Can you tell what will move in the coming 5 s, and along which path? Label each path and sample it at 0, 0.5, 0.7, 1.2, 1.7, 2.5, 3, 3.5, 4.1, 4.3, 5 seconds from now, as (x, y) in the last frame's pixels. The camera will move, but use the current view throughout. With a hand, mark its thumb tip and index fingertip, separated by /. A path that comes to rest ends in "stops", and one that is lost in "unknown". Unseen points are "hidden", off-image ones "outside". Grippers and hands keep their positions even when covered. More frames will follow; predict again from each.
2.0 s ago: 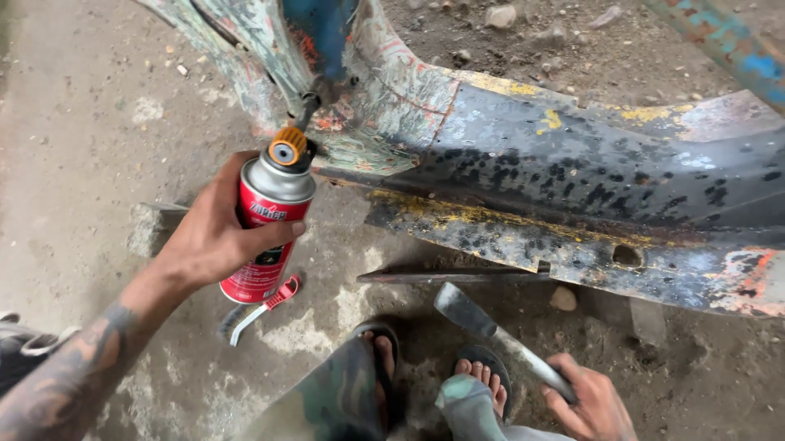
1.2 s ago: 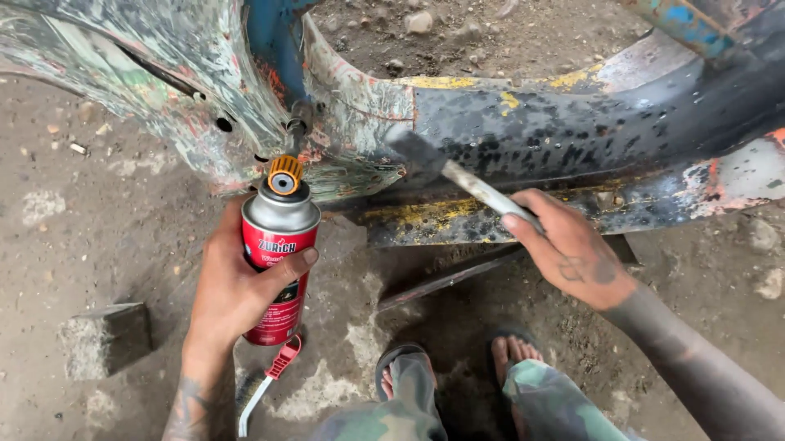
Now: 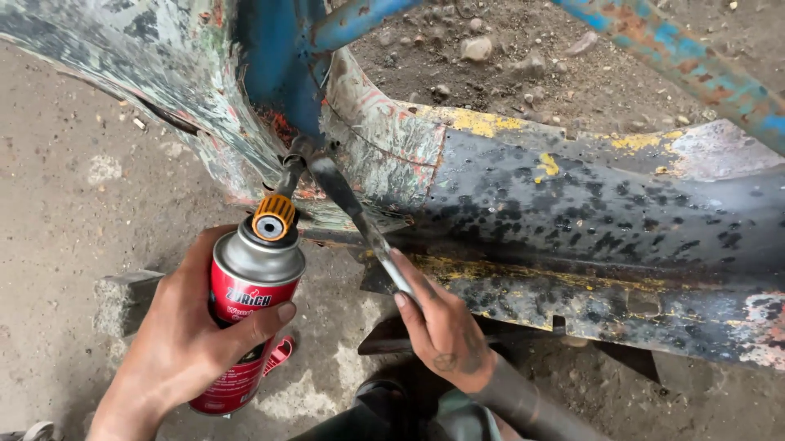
red canister gas torch: (256, 281) (253, 296) (251, 302) (244, 307) (249, 302) (251, 301) (249, 303) stops
left hand: (283, 316)/(259, 245) (286, 334)/(260, 259) (287, 342)/(261, 259) (279, 345)/(257, 261) (289, 336)/(259, 260) (291, 334)/(258, 255) (290, 336)/(259, 256) (286, 339)/(257, 258) (287, 340)/(261, 261) (287, 340)/(259, 261) (284, 345)/(255, 262)

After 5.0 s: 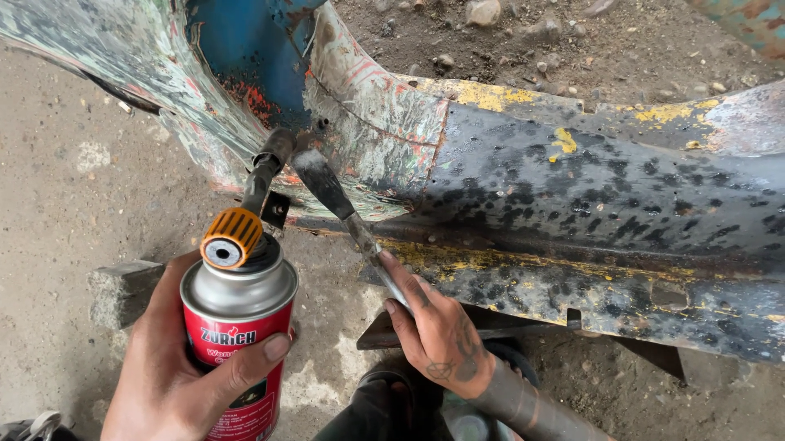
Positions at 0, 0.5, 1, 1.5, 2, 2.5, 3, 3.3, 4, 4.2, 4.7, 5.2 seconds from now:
red canister gas torch: (238, 312) (234, 316) (229, 312) (225, 307) (236, 301) (245, 294) (260, 271) (264, 267) (257, 282) (251, 283) (234, 288) (234, 291)
metal putty knife scraper: (355, 224) (350, 214) (352, 188) (358, 209) (351, 186) (356, 213) (353, 191) (353, 190) (358, 189) (357, 191) (355, 182) (355, 209)
left hand: (275, 354)/(246, 262) (271, 355)/(247, 265) (267, 355)/(236, 253) (268, 347)/(237, 249) (275, 341)/(246, 250) (286, 333)/(256, 245) (300, 315)/(272, 234) (300, 312)/(274, 233) (298, 321)/(269, 239) (288, 326)/(261, 241) (272, 329)/(244, 241) (270, 336)/(242, 246)
right hand: (392, 305)/(384, 252) (386, 296)/(381, 240) (388, 275)/(382, 219) (394, 289)/(389, 232) (387, 275)/(385, 219) (391, 295)/(388, 235) (386, 284)/(384, 222) (386, 284)/(382, 221) (386, 279)/(388, 219) (387, 282)/(390, 222) (388, 275)/(389, 215) (391, 294)/(391, 233)

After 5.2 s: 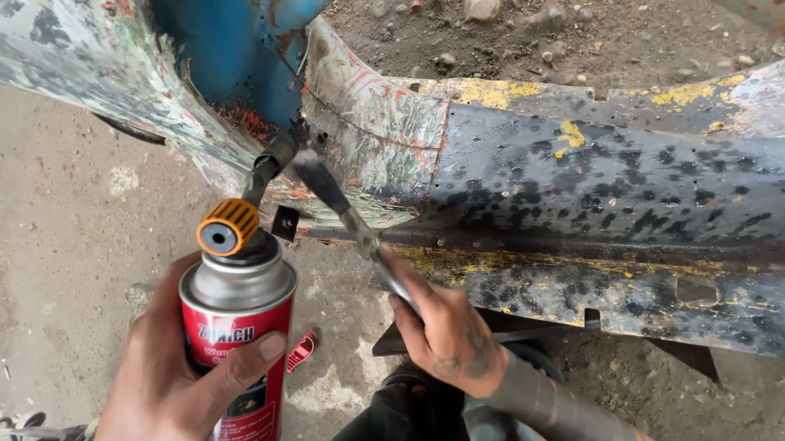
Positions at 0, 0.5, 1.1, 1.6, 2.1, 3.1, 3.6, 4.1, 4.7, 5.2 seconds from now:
red canister gas torch: (237, 307) (237, 302) (227, 311) (235, 310) (229, 322) (237, 316) (238, 316) (237, 318) (239, 319) (228, 324)
metal putty knife scraper: (352, 220) (346, 191) (352, 219) (349, 196) (357, 226) (350, 219) stops
left hand: (270, 350)/(245, 264) (275, 342)/(245, 259) (264, 352)/(237, 261) (271, 348)/(236, 264) (268, 356)/(233, 272) (276, 351)/(244, 277) (276, 352)/(245, 277) (276, 354)/(244, 275) (277, 353)/(244, 274) (268, 358)/(235, 276)
right hand: (393, 302)/(386, 243) (386, 273)/(381, 219) (390, 297)/(386, 244) (388, 277)/(384, 226) (401, 295)/(389, 244) (392, 290)/(380, 243) stops

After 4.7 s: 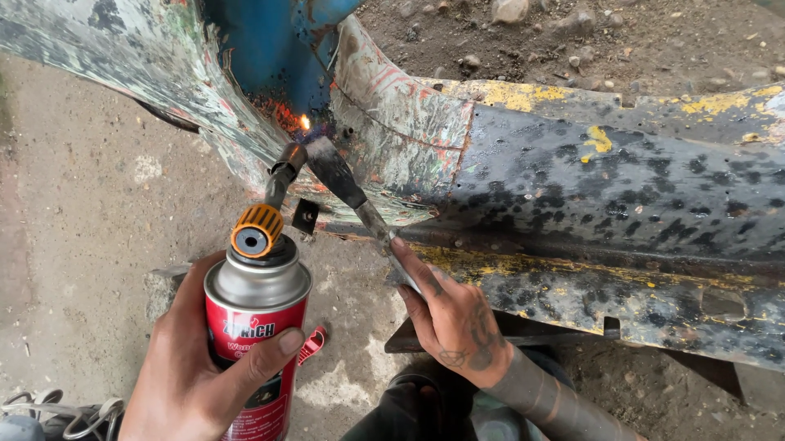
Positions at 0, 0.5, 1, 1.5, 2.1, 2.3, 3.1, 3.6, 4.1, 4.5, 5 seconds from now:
red canister gas torch: (256, 307) (246, 311) (250, 314) (248, 314) (238, 315) (237, 317) (251, 310) (255, 311) (255, 305) (255, 312) (249, 324)
metal putty knife scraper: (368, 214) (368, 214) (366, 188) (372, 185) (362, 196) (366, 221) (368, 204) (376, 220) (375, 203) (371, 193) (376, 221)
left hand: (293, 343)/(263, 263) (285, 347)/(254, 265) (286, 351)/(257, 269) (287, 352)/(251, 260) (277, 352)/(246, 264) (276, 352)/(241, 264) (290, 346)/(262, 267) (294, 343)/(267, 264) (288, 346)/(262, 262) (292, 348)/(264, 264) (286, 361)/(251, 264)
right hand: (404, 292)/(397, 240) (405, 291)/(397, 238) (404, 271)/(397, 219) (403, 264)/(401, 217) (402, 279)/(394, 229) (405, 293)/(396, 246) (411, 287)/(402, 231) (414, 289)/(410, 237) (416, 282)/(408, 231) (413, 276)/(404, 222) (417, 292)/(407, 239)

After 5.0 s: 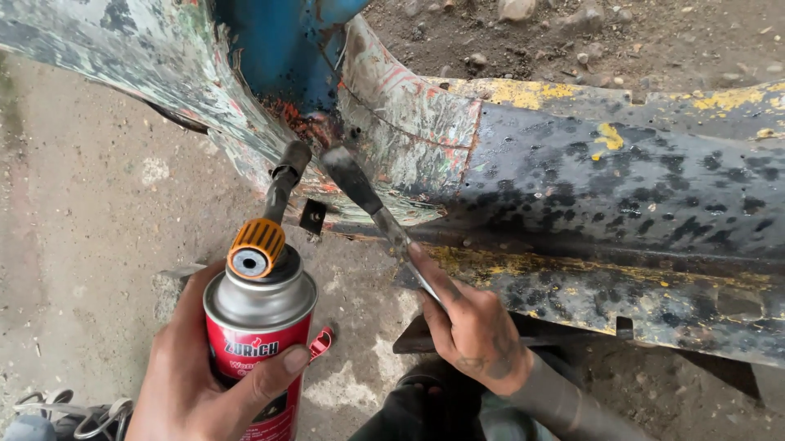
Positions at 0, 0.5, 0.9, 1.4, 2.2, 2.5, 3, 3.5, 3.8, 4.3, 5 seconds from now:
red canister gas torch: (259, 323) (270, 315) (271, 313) (267, 311) (292, 307) (295, 307) (282, 305) (287, 306) (271, 303) (260, 306) (248, 311)
metal putty knife scraper: (384, 220) (387, 188) (383, 186) (393, 212) (389, 198) (392, 205) (392, 218) (389, 190) (395, 206) stops
left hand: (295, 360)/(260, 263) (302, 355)/(273, 264) (302, 352)/(277, 263) (302, 347)/(275, 257) (329, 344)/(300, 262) (329, 344)/(301, 264) (324, 339)/(296, 267) (326, 342)/(296, 268) (313, 340)/(276, 260) (305, 343)/(261, 251) (293, 347)/(250, 255)
right hand: (425, 292)/(415, 239) (421, 273)/(418, 218) (422, 268)/(416, 213) (428, 286)/(424, 229) (431, 281)/(422, 223) (432, 286)/(424, 230) (432, 292)/(423, 235) (426, 272)/(419, 215) (430, 285)/(424, 228) stops

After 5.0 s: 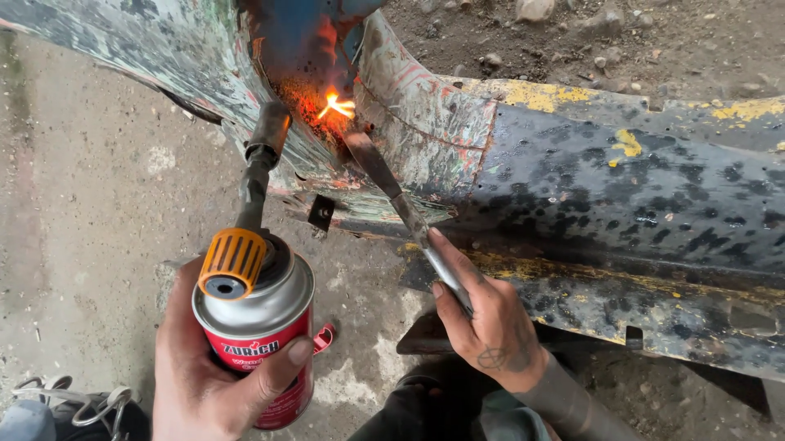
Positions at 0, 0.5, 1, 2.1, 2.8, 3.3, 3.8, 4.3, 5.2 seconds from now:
red canister gas torch: (253, 316) (250, 317) (254, 319) (288, 324) (269, 335) (261, 336) (263, 335) (268, 334) (269, 332)
left hand: (298, 354)/(255, 257) (299, 354)/(257, 261) (298, 358)/(255, 259) (321, 366)/(293, 264) (304, 379)/(284, 285) (296, 378)/(272, 275) (296, 378)/(273, 275) (304, 377)/(283, 284) (305, 372)/(284, 276)

